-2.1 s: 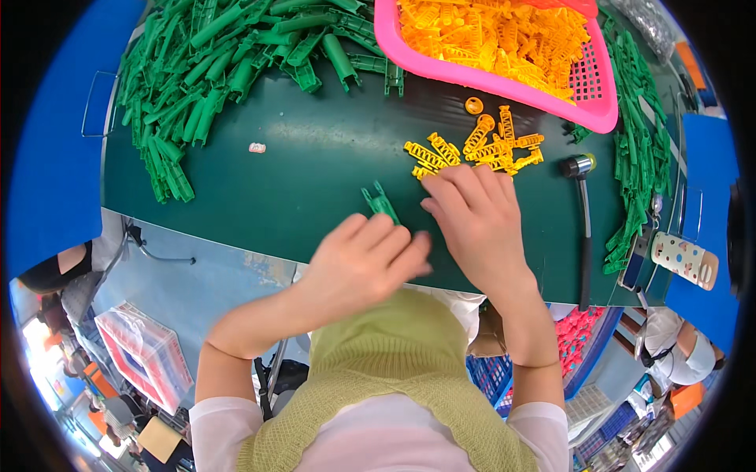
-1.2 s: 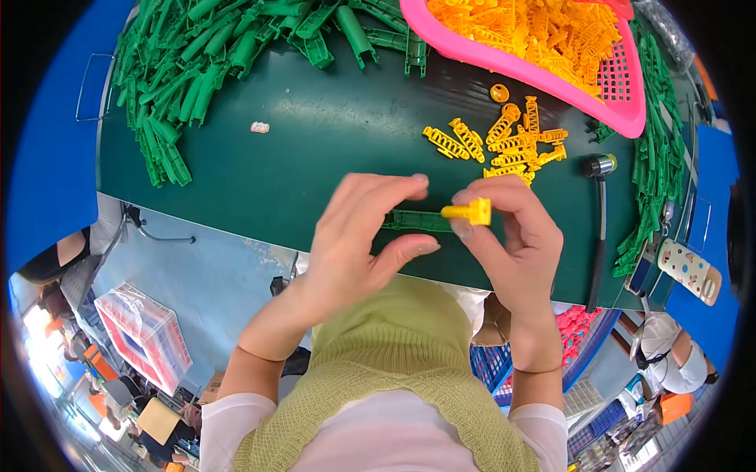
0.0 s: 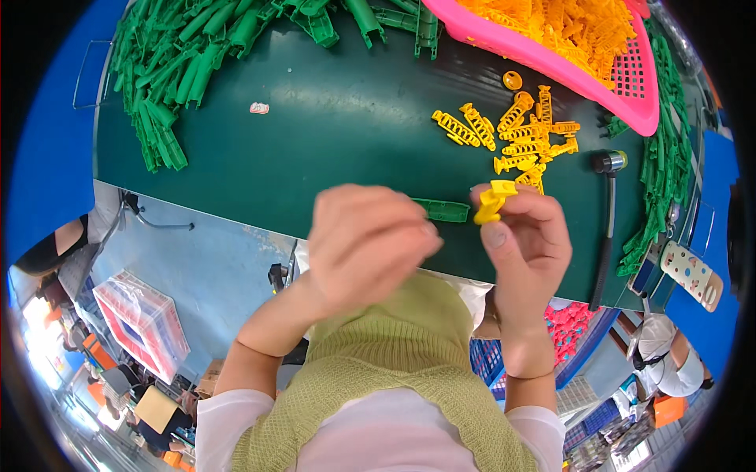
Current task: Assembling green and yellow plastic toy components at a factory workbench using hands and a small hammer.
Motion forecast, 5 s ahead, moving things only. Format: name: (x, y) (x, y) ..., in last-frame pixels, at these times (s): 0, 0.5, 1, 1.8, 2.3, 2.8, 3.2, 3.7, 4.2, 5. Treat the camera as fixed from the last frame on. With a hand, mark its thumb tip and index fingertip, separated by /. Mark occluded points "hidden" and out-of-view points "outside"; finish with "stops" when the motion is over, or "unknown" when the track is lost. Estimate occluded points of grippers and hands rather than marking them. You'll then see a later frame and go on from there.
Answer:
green plastic shell half: (435, 210) (398, 210) (399, 211) (414, 202) (442, 224) (454, 237) (471, 228) (458, 227) (436, 187) (446, 279)
yellow spring insert: (493, 202) (411, 210) (412, 211) (421, 216) (432, 220) (446, 234) (462, 225) (450, 224) (437, 194) (454, 274)
green plastic shell half: hidden hidden hidden hidden hidden hidden (543, 215) (490, 202) (453, 211) (465, 276)
left hand: (420, 245)/(423, 238) (399, 223)/(405, 189) (401, 222)/(404, 197) (400, 224)/(407, 215) (437, 239)/(434, 198) (440, 250)/(453, 220) (456, 241)/(468, 203) (456, 249)/(445, 193) (446, 231)/(445, 179) (424, 262)/(458, 239)
right hand: (477, 230)/(493, 202) (433, 229)/(429, 211) (434, 230)/(428, 213) (429, 227)/(431, 210) (562, 190)/(577, 173) (623, 140)/(628, 119) (557, 243)/(576, 214) (489, 255)/(504, 217) (466, 253)/(482, 223) (450, 300)/(461, 252)

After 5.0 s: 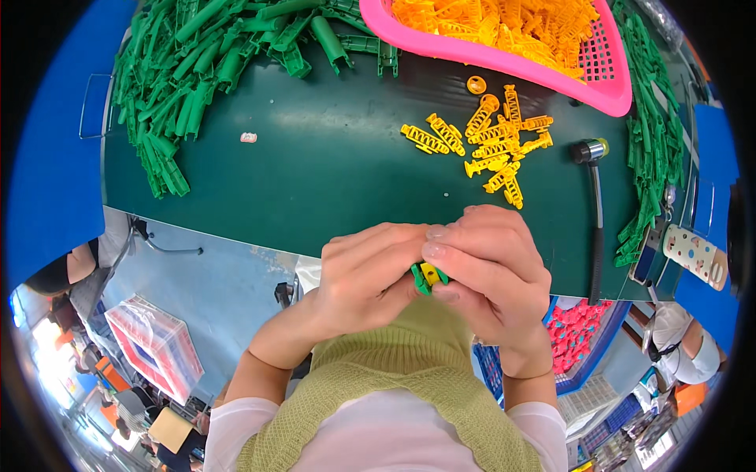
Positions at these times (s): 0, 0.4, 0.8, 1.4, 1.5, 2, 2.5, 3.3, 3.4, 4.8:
green plastic shell half: (419, 280) (434, 266) (441, 264) (410, 262) (416, 237) (436, 235) (444, 239) (441, 237) (441, 237) (440, 229)
yellow spring insert: (429, 275) (412, 261) (416, 261) (437, 247) (434, 225) hidden hidden hidden hidden hidden
green plastic shell half: (439, 276) (439, 259) (445, 258) (413, 259) (418, 234) (437, 233) (444, 237) (440, 235) (440, 235) (443, 225)
round yellow cap: (476, 85) (476, 85) (476, 85) (476, 85) (476, 85) (461, 95) (458, 223) (444, 240) stops
small hammer: (597, 194) (597, 194) (597, 194) (597, 194) (597, 194) (597, 194) (597, 194) (597, 194) (597, 194) (611, 238)
left hand: (405, 267)/(431, 243) (417, 274)/(432, 245) (425, 278)/(429, 245) (440, 285)/(428, 241) (441, 246)/(431, 208) (440, 237)/(440, 212) (433, 237)/(440, 213) (427, 237)/(441, 214) (427, 238)/(442, 214) (436, 240)/(445, 213)
right hand: (423, 299)/(427, 252) (435, 287)/(446, 252) (445, 282)/(465, 251) (424, 260)/(428, 229) (458, 220)/(461, 184) (470, 109)/(468, 84) (453, 242)/(450, 211) (428, 264)/(445, 227) (428, 265)/(445, 227) (578, 259)/(578, 232)

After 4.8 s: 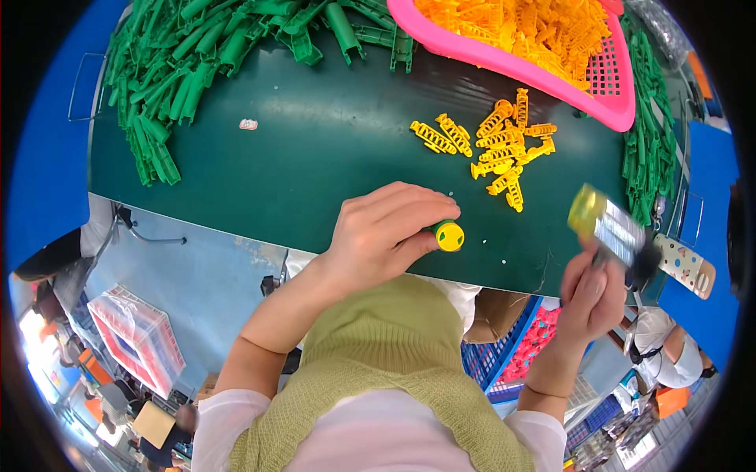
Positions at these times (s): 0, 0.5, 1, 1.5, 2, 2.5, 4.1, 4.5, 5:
green plastic shell half: (442, 229) (488, 263) hidden hidden hidden hidden hidden hidden hidden
green plastic shell half: (444, 225) (491, 261) hidden hidden hidden hidden hidden hidden hidden
round yellow cap: (450, 237) (503, 268) hidden hidden hidden hidden hidden hidden hidden
small hammer: (605, 245) (587, 201) stops
green plastic shell half: (344, 32) (344, 32) (338, 75) (332, 137) (417, 214) (417, 214) (388, 210) (386, 214) (396, 208)
yellow spring insert: (491, 168) (491, 168) (491, 168) (491, 168) (491, 168) (484, 172) (402, 214) (401, 215) (407, 218)
left hand: (436, 239)/(448, 213) (471, 274)/(483, 244) (340, 68)/(352, 41) (295, 127)/(288, 117) (369, 213)/(360, 203) (364, 209)/(366, 201) (383, 221)/(396, 185) (384, 222)/(398, 191) (383, 223)/(389, 211)
right hand: (573, 264)/(574, 238) (500, 266)/(524, 235) (550, 310)/(562, 274) (537, 249)/(542, 228) (500, 189)/(503, 170) (499, 183)/(500, 174) (410, 232)/(411, 207) stops

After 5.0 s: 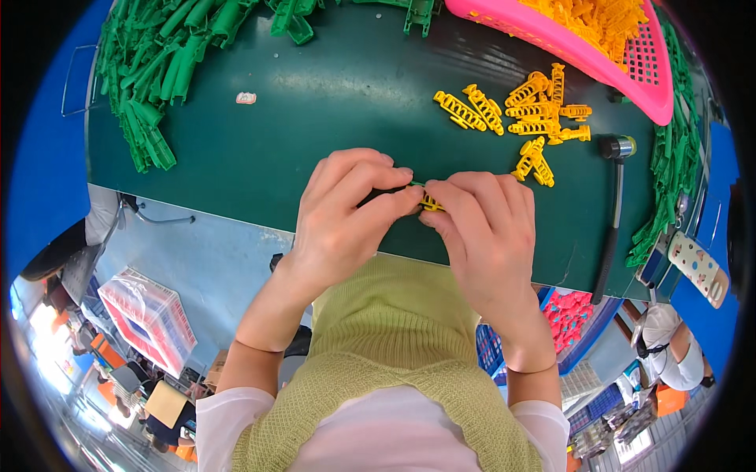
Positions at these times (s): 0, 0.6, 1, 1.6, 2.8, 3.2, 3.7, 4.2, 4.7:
green plastic shell half: (417, 189) (431, 215) (454, 206) (449, 212) (481, 246) (468, 216) (448, 175) (428, 229) (468, 274)
yellow spring insert: (430, 201) (447, 220) (441, 200) (436, 206) (469, 237) (457, 212) (450, 188) (433, 219) (476, 269)
green plastic shell half: hidden hidden hidden hidden (495, 219) (512, 197) (470, 206) (463, 221) (492, 272)
left hand: (402, 205)/(409, 192) (440, 248)/(444, 198) (437, 212)/(439, 176) (437, 218)/(440, 187) (473, 260)/(478, 213) (457, 235)/(465, 184) (461, 219)/(458, 174) (472, 246)/(473, 189) (458, 282)/(469, 250)
right hand: (431, 217)/(434, 193) (439, 253)/(470, 215) (632, 128)/(642, 116) (626, 95)/(640, 95) (521, 258)/(497, 206) (513, 249)/(524, 203) (480, 250)/(504, 214) (469, 246)/(496, 223) (468, 305)/(474, 251)

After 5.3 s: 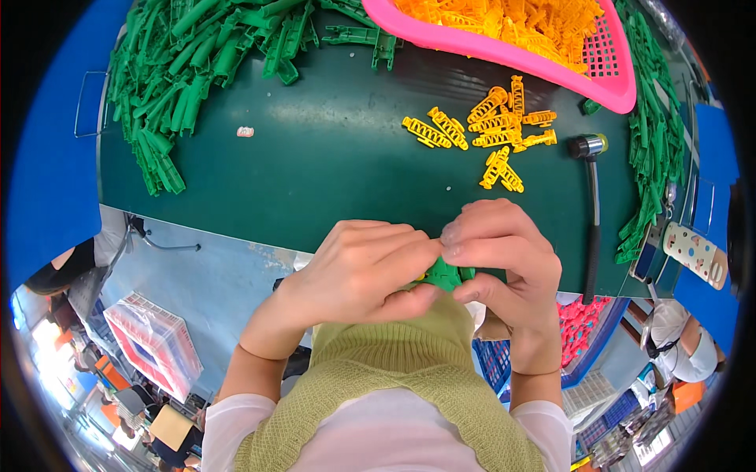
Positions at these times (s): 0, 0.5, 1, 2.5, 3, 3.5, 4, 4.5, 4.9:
green plastic shell half: (442, 280) (457, 253) (429, 263) (431, 220) (431, 218) (429, 216) (429, 214) (438, 222) (431, 219)
yellow spring insert: (422, 277) (432, 249) (443, 256) hidden hidden hidden hidden hidden hidden
green plastic shell half: (450, 273) (464, 246) (432, 254) (432, 217) (433, 215) (430, 214) (430, 212) (440, 219) (432, 217)
round yellow cap: (497, 94) (497, 94) (497, 94) (497, 94) hidden hidden hidden (447, 208) (434, 223)
pile of yellow spring inserts: (487, 125) (487, 125) (487, 125) (474, 122) (450, 127) (447, 128) (441, 134) stops
left hand: (430, 284)/(431, 258) (433, 271)/(436, 220) (433, 286)/(429, 242) (440, 227)/(430, 201) (440, 227)/(432, 197) (439, 227)/(431, 197) (439, 226)/(429, 194) (438, 227)/(434, 201) (424, 222)/(430, 202)
right hand: (444, 291)/(445, 250) (457, 288)/(470, 240) (440, 277)/(454, 236) (515, 108)/(508, 83) (491, 96)/(484, 69) (475, 112)/(477, 92) (484, 112)/(473, 87) (460, 218)/(449, 192) (435, 244)/(439, 212)

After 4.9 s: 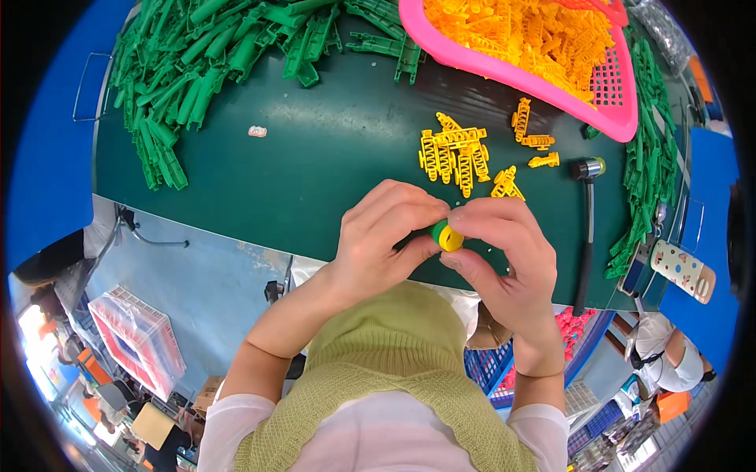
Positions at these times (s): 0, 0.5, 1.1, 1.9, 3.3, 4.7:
green plastic shell half: (439, 231) (440, 231) (427, 231) (439, 245) (448, 240) (451, 244)
green plastic shell half: (441, 229) (441, 228) (428, 229) (440, 243) (449, 238) (452, 242)
round yellow cap: (451, 237) (457, 236) (458, 231) (461, 236) (461, 246) (465, 251)
left hand: (432, 233)/(441, 215) (431, 229)/(438, 213) (440, 259)/(440, 214) (445, 250)/(447, 220) (432, 241)/(455, 222) (444, 250)/(456, 224)
right hand: (445, 256)/(454, 227) (444, 256)/(454, 221) (462, 246)/(456, 220) (448, 252)/(460, 229) (440, 269)/(457, 245) (447, 266)/(462, 234)

